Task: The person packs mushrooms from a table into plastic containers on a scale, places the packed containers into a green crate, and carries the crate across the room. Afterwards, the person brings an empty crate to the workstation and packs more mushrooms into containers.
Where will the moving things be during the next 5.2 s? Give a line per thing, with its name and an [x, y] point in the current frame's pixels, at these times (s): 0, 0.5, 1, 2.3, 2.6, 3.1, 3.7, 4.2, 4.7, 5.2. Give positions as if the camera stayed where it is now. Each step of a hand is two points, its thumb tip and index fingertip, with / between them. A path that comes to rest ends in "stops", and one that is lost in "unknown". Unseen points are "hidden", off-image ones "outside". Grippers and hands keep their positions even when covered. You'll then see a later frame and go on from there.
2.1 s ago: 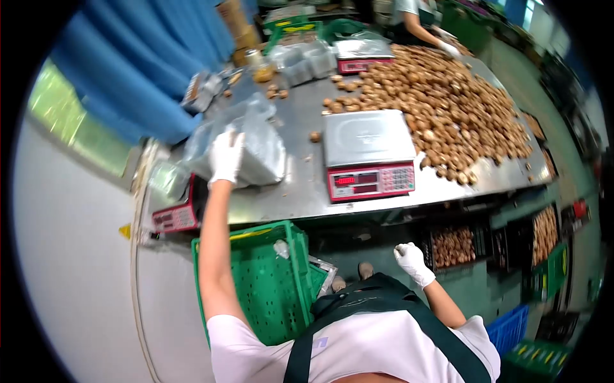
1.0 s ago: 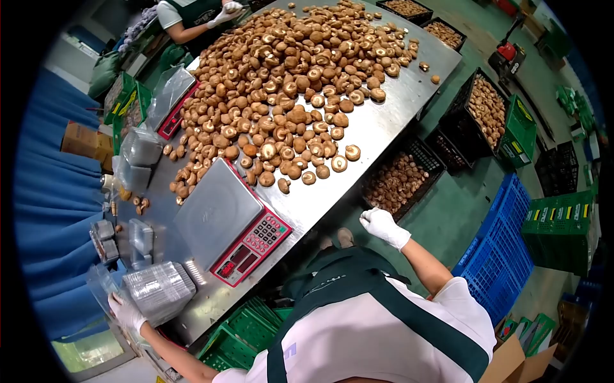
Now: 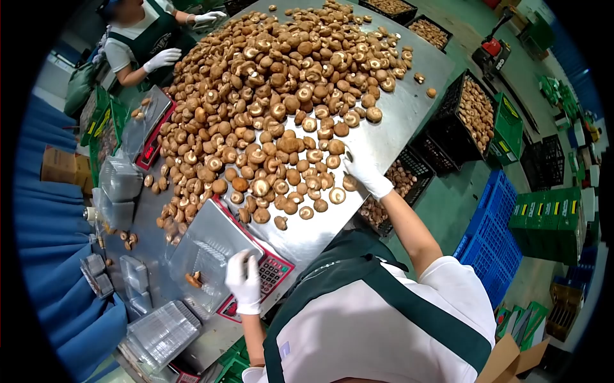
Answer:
handful of brown mushrooms: [350, 182] [345, 144] [333, 177] [332, 191] [337, 185] [332, 185] [317, 181] [189, 275] [190, 273] [199, 264]
handful of brown mushrooms: hidden hidden hidden hidden hidden hidden hidden hidden [285, 143] [329, 127]
left hand: [251, 258]/[246, 253] [330, 162]/[339, 162] [324, 163]/[334, 162] [328, 173]/[336, 165] [336, 162]/[339, 155] [332, 169]/[330, 160] [301, 169]/[317, 163] [197, 272]/[175, 270] [209, 242]/[196, 239] [302, 176]/[294, 164]
right hand: [345, 161]/[344, 146] [354, 139]/[346, 146] [364, 112]/[363, 106] [359, 106]/[356, 104] [348, 137]/[344, 136] [333, 106]/[335, 101] [338, 146]/[331, 141] [340, 140]/[339, 136] [293, 154]/[283, 137] [341, 117]/[329, 117]

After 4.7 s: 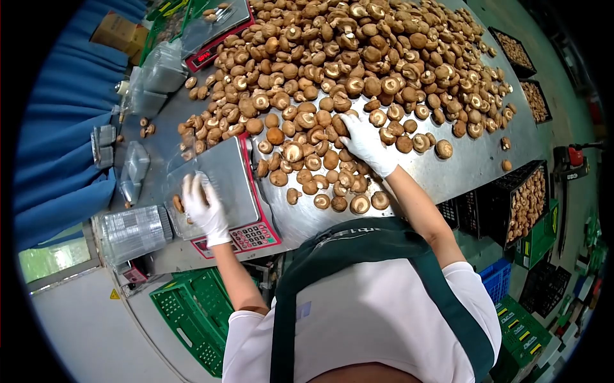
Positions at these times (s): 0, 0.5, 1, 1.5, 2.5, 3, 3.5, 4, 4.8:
handful of brown mushrooms: [180, 203] [194, 195] stops
handful of brown mushrooms: [343, 124] [396, 138] [354, 127] [373, 133] [331, 185] [340, 185] [331, 191] [326, 187] [317, 187]
left hand: [212, 184]/[201, 175] [340, 165]/[340, 150] [332, 167]/[334, 156] [331, 160]/[338, 151] [327, 178]/[341, 169] [342, 191]/[340, 159] [312, 165]/[339, 165] [311, 162]/[331, 159] [306, 176]/[319, 174]
right hand: [344, 139]/[345, 117] [414, 138]/[402, 127] [354, 128]/[341, 117] [375, 140]/[368, 128] [369, 142]/[368, 130] [353, 125]/[343, 115] [336, 140]/[325, 135] [345, 118]/[342, 112] [357, 178]/[353, 157]

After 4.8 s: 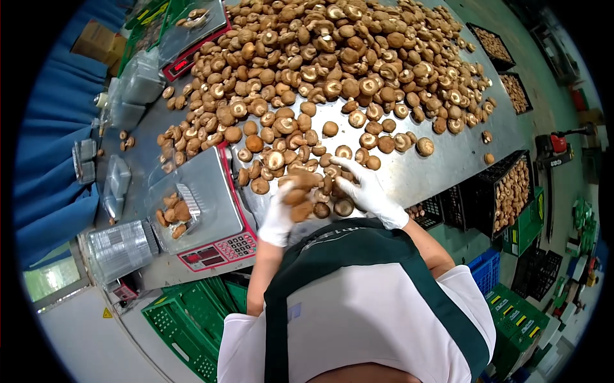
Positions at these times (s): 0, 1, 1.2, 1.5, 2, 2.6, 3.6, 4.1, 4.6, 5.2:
handful of brown mushrooms: [299, 193] [171, 213] [173, 213] [168, 218] stops
handful of brown mushrooms: hidden [368, 142] [369, 141] [371, 144] [323, 172] [283, 195] [308, 200] [323, 191] [264, 208] [307, 204]
left hand: [287, 183]/[300, 180] [157, 211]/[152, 210] [167, 206]/[161, 205] [250, 184]/[246, 173] [330, 183]/[318, 158] [271, 189]/[282, 177] [308, 194]/[314, 185] [331, 200]/[317, 171] [261, 209]/[250, 180] [294, 184]/[310, 183]
right hand: [339, 182]/[334, 161] [375, 151]/[377, 138] [374, 144]/[378, 137] [383, 142]/[382, 138] [356, 169]/[356, 159] [355, 186]/[349, 174] [354, 191]/[349, 189] [341, 185]/[334, 185] [312, 167]/[310, 159] [312, 175]/[300, 165]

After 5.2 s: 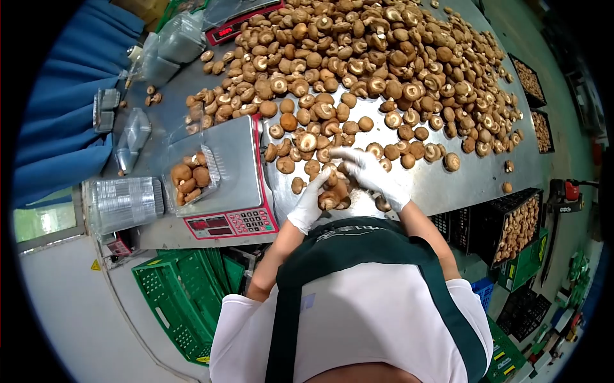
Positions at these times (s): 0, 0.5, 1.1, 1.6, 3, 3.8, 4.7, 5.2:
handful of brown mushrooms: [332, 192] [309, 199] [311, 201] [318, 196] [314, 182] [133, 188] [78, 212] [98, 202]
left hand: [323, 170]/[338, 172] [289, 178]/[312, 182] [300, 184]/[318, 190] [307, 179]/[324, 165] [317, 181]/[312, 156] [149, 184]/[128, 172] [85, 206]/[74, 202] [103, 200]/[102, 194]
right hand: [344, 164]/[334, 152] [328, 159]/[328, 150] [326, 159]/[329, 142] [335, 169]/[331, 157] [348, 164]/[341, 139] [340, 173]/[334, 157] [267, 174]/[267, 164] [294, 143]/[298, 135]

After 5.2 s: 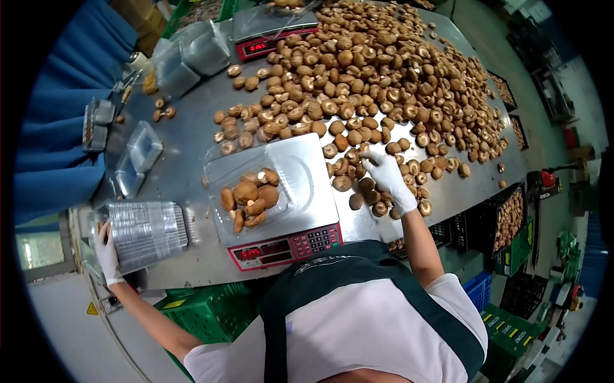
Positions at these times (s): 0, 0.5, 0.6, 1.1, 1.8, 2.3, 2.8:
small bunch of brown mushrooms: hidden [371, 117] [376, 117] [370, 122] [338, 134] [318, 150] [293, 184]
left hand: [110, 230]/[108, 222] [168, 210]/[161, 195] [211, 207]/[202, 190] [258, 201]/[246, 181] [260, 197]/[247, 176] [277, 205]/[249, 176] [226, 203]/[203, 185]
right hand: [364, 161]/[362, 153] [368, 120]/[373, 112] [377, 113]/[376, 111] [384, 114]/[367, 109] [332, 129]/[336, 120] [314, 138]/[301, 140] [330, 163]/[332, 141]

